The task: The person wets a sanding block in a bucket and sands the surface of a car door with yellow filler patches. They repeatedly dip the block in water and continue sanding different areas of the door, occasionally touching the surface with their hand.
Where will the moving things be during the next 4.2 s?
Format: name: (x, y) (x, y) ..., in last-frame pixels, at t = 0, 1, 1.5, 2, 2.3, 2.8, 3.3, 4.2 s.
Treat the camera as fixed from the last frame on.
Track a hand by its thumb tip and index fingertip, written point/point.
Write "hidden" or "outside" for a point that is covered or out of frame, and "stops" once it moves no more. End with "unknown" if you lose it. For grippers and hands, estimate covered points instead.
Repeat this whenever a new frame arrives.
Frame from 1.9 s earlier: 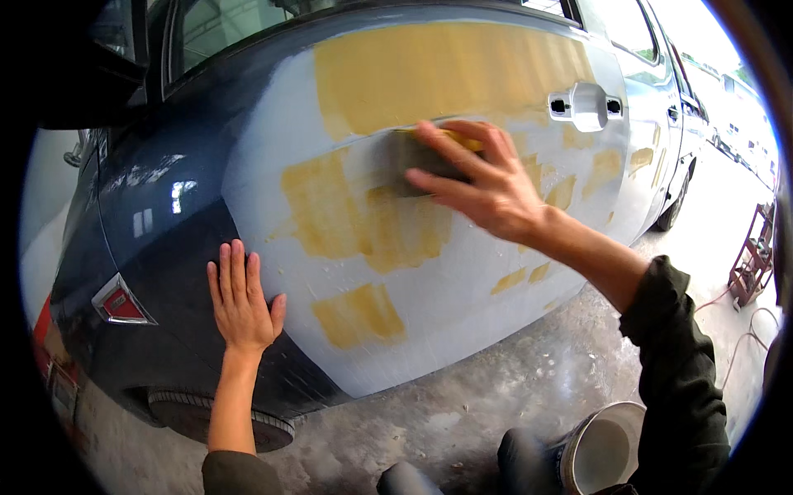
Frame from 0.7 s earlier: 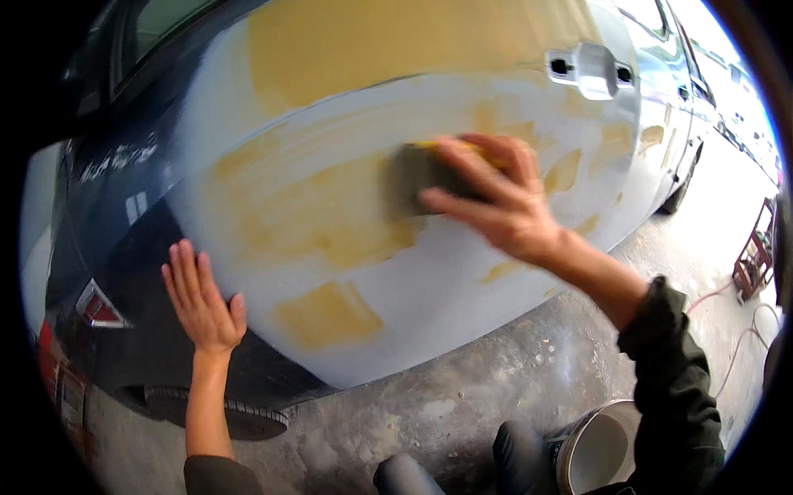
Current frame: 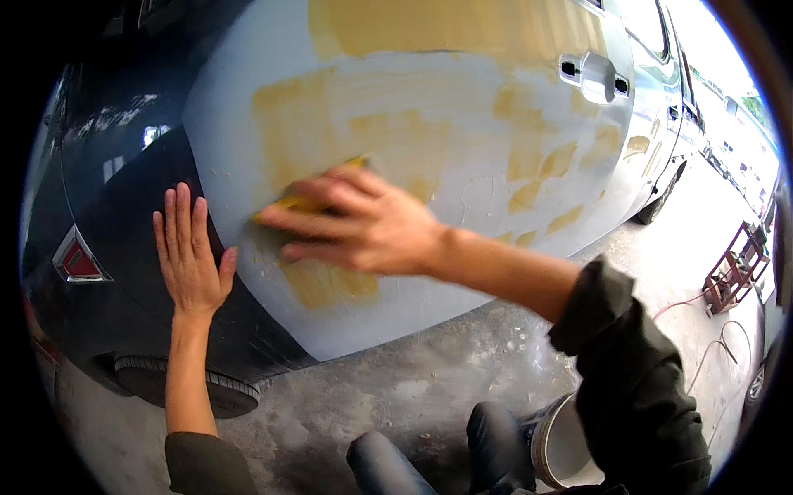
yellow sanding block wrapped in dark sandpaper: (310, 207) (370, 213) (395, 177) (410, 149) (303, 137) (386, 130) (242, 133) (307, 105)
left hand: (231, 245)/(196, 195) (212, 257)/(177, 208) unknown
right hand: (339, 243)/(296, 246) (391, 236)/(351, 243) (425, 199)/(390, 203) (429, 173)/(379, 170) (355, 163)/(305, 159) (399, 167)/(363, 148) (265, 170)/(220, 156) (329, 143)/(284, 130)

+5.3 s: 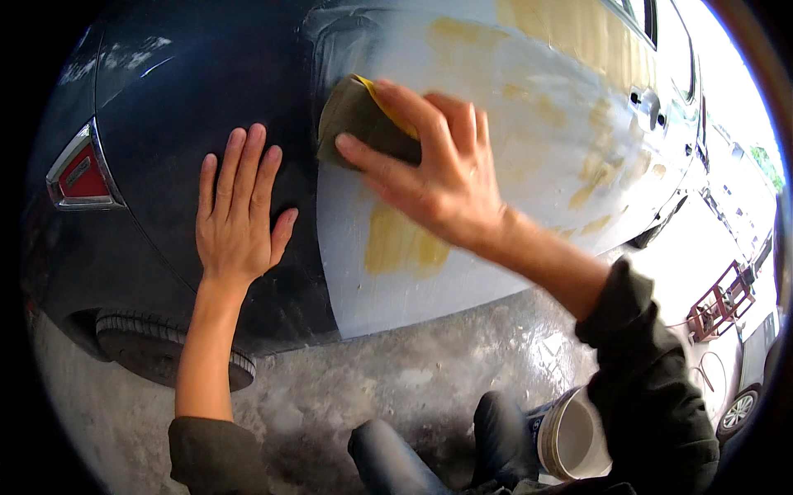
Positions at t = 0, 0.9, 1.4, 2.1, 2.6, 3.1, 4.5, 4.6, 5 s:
yellow sanding block wrapped in dark sandpaper: (369, 127) (576, 431) (585, 399) (598, 327) (632, 343) (622, 267) (616, 151) (627, 155) (642, 151)
right hand: (379, 161)/(347, 139) (570, 419)/(570, 416) (530, 440)/(530, 432) (575, 328)/(575, 317) (640, 326)/(632, 339) (630, 261)/(628, 263) (607, 139)/(624, 146) (618, 140)/(633, 149) (635, 137)/(647, 144)

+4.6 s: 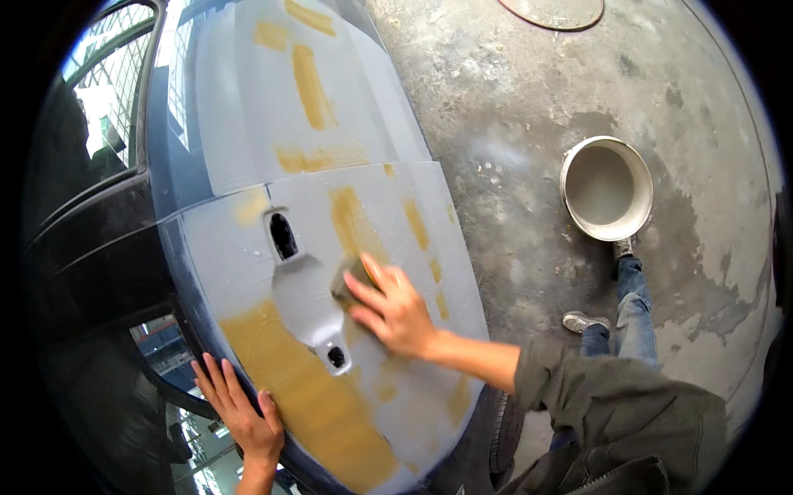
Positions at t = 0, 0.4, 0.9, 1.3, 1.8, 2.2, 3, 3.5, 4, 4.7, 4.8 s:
yellow sanding block wrapped in dark sandpaper: (359, 287) (332, 244) (298, 208) (360, 202) (360, 215) (383, 195) (393, 188) (389, 193) (383, 181) (357, 230) (345, 208)
right hand: (351, 309)/(343, 273) (321, 265)/(311, 227) (312, 242)/(291, 211) (348, 225)/(346, 194) (365, 219)/(367, 187) (377, 202)/(382, 175) (383, 192)/(391, 169) (382, 186)/(391, 166) (374, 205)/(379, 178) (357, 261)/(348, 227) (345, 225)/(338, 190)

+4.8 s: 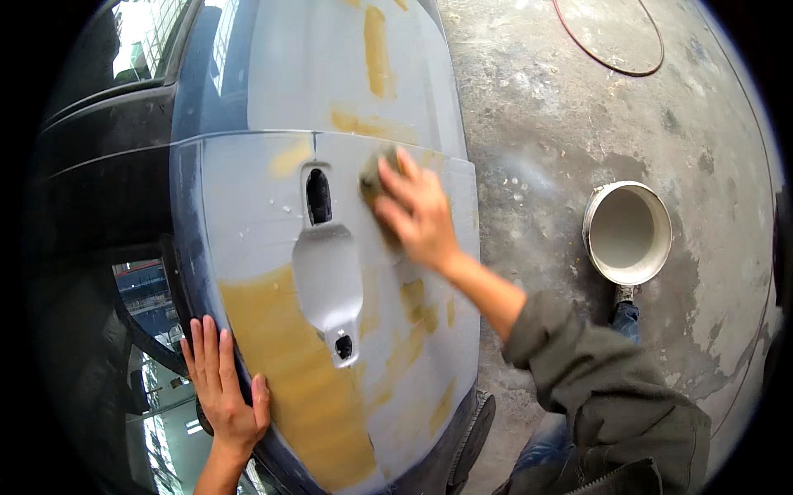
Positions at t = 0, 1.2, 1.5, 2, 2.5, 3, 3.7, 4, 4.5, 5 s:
yellow sanding block wrapped in dark sandpaper: (385, 188) (398, 264) (409, 311) (417, 324) (405, 323) (384, 267) (384, 257) (380, 334) (379, 375) (375, 386)
right hand: (381, 206)/(382, 167) (391, 283)/(393, 247) (401, 333)/(404, 303) (410, 334)/(410, 305) (399, 350)/(398, 320) (377, 306)/(371, 271) (376, 279)/(380, 240) (372, 359)/(370, 328) (376, 396)/(369, 376) (375, 406)/(366, 388)

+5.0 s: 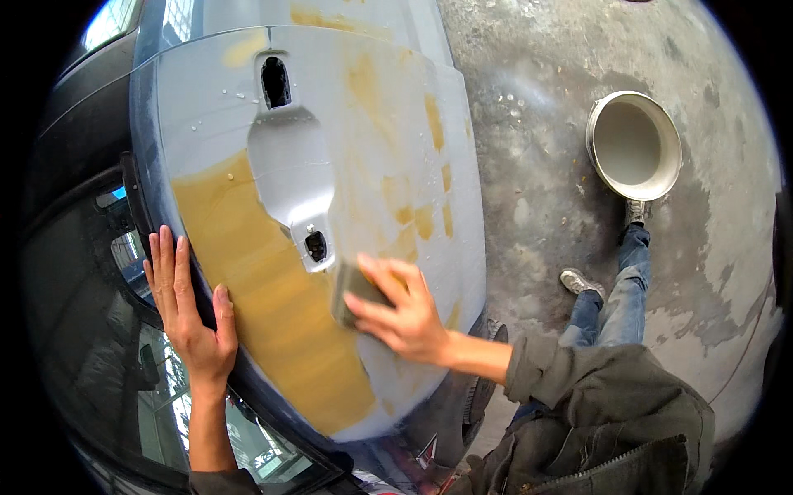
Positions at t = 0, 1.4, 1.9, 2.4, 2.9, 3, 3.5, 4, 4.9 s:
yellow sanding block wrapped in dark sandpaper: (362, 297) (387, 150) (399, 224) (411, 248) (410, 162) (417, 99) (401, 94) (402, 77) (405, 102)
right hand: (364, 322)/(351, 298) (377, 195)/(381, 155) (389, 250)/(391, 216) (402, 265)/(406, 233) (397, 179)/(404, 149) (405, 122)/(412, 95) (393, 114)/(399, 86) (395, 95)/(399, 68) (397, 117)/(404, 90)

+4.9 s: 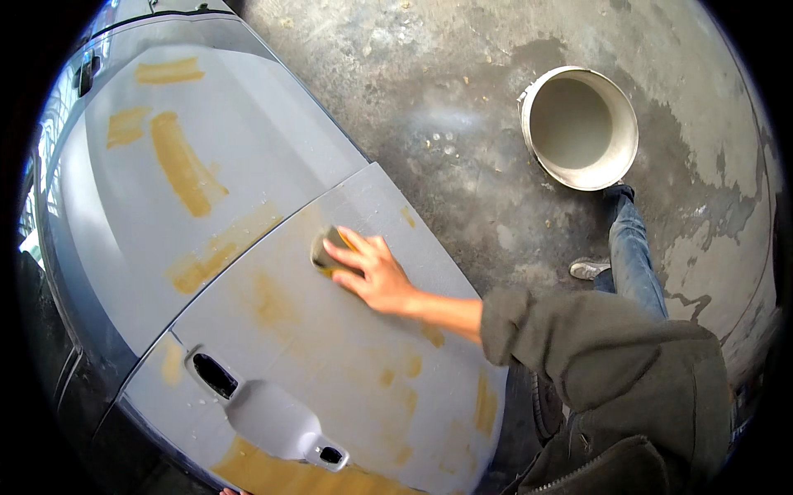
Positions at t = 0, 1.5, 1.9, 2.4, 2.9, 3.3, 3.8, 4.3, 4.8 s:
yellow sanding block wrapped in dark sandpaper: (333, 254) (282, 307) (283, 340) (207, 298) (255, 250) (264, 239) (319, 297) (372, 183) (476, 118)
right hand: (334, 274)/(325, 240) (288, 333)/(264, 304) (294, 371)/(266, 347) (216, 333)/(191, 302) (263, 287)/(243, 251) (266, 270)/(254, 231) (326, 327)/(309, 295) (355, 162)/(356, 150) (464, 68)/(431, 98)

